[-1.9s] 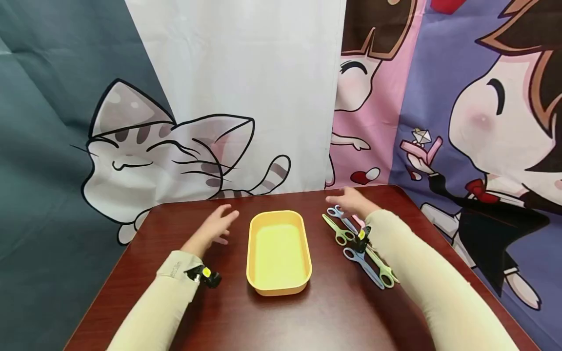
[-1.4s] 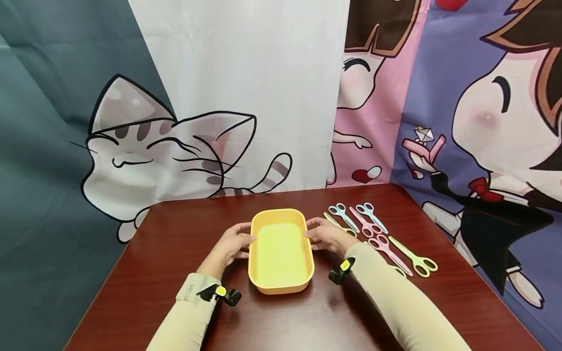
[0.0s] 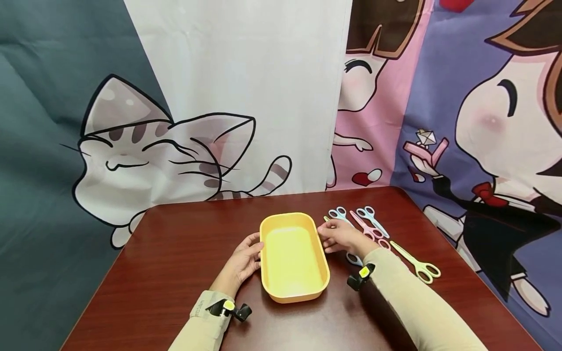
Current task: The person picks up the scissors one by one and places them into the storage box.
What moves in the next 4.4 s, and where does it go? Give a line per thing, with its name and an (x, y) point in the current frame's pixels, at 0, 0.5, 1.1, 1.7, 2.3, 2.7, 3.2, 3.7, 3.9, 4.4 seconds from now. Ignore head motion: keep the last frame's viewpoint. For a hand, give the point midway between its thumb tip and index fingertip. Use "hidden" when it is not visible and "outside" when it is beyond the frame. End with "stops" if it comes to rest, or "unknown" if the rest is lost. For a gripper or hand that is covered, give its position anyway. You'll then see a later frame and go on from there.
light blue scissors: (343, 218) (343, 218) (343, 218) (324, 206) (286, 218) (283, 230) (282, 236) stops
right hand: (319, 231) (348, 216) (349, 226) (325, 210) (292, 222) (288, 232) (288, 239) stops

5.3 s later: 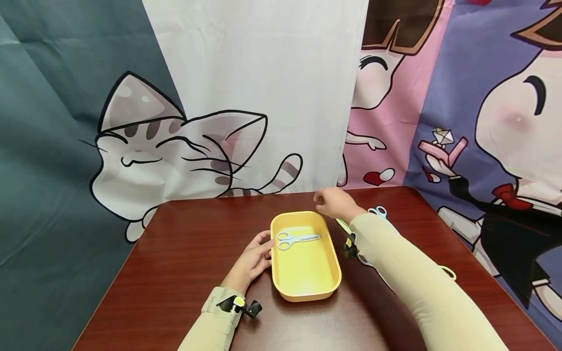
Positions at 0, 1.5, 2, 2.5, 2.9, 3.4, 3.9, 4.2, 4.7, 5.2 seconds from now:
light green scissors: hidden (349, 229) (328, 212) (303, 228) (303, 246) (303, 252) stops
right hand: (316, 206) (348, 229) (326, 212) (298, 228) (298, 246) (300, 252) (298, 251) (295, 252) stops

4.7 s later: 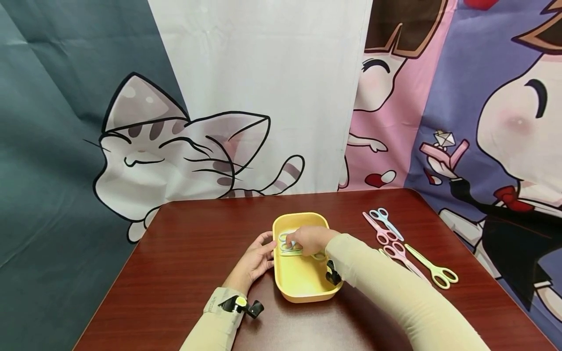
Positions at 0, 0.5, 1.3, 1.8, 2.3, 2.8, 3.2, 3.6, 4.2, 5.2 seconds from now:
right hand: (295, 253) (295, 253) (295, 254) (295, 254) (296, 253) (296, 254) (297, 249) (299, 252) (298, 254) (324, 212)

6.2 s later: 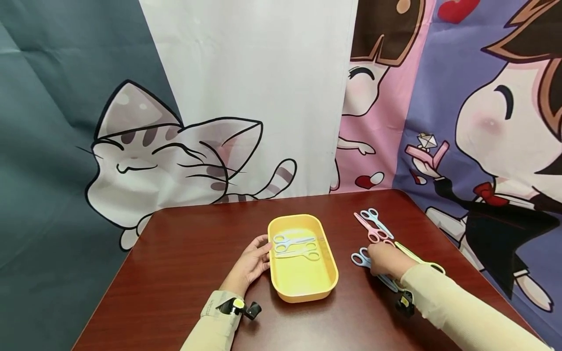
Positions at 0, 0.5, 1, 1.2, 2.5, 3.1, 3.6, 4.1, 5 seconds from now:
light blue scissors: (372, 267) (364, 246) (311, 234) (301, 241) (299, 266) stops
pink scissors: (371, 229) (371, 229) (371, 229) (371, 229) (371, 229) (371, 229) (367, 227) (365, 226) (355, 219)
right hand: (377, 269) (365, 251) (314, 241) (304, 249) (301, 268) (303, 258) (344, 222) (365, 228) (354, 221)

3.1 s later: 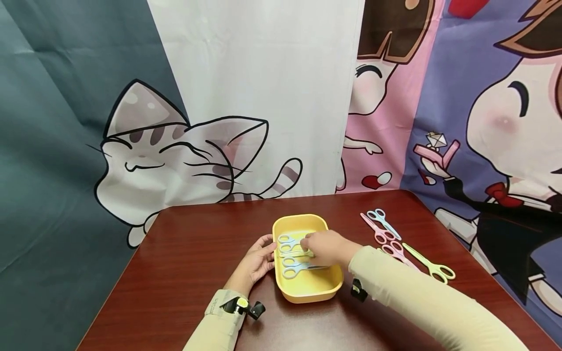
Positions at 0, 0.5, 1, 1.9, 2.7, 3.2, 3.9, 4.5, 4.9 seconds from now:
pink scissors: (378, 230) (374, 227) (372, 226) (361, 219) (308, 241) (305, 276) stops
right hand: (308, 258) (350, 222) (371, 228) (360, 222) (306, 245) (305, 277) (308, 285) (307, 282) (306, 278)

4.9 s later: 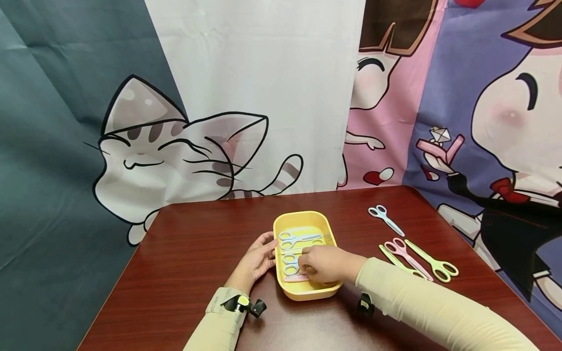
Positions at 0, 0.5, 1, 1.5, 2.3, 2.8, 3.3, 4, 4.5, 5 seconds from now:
pink scissors: (407, 256) (407, 256) (407, 256) (408, 257) (361, 228) (309, 256) (305, 276) stops
right hand: (307, 276) (331, 232) (398, 247) (414, 261) (361, 234) (310, 262) (310, 275) (309, 276) (349, 239) (419, 251)

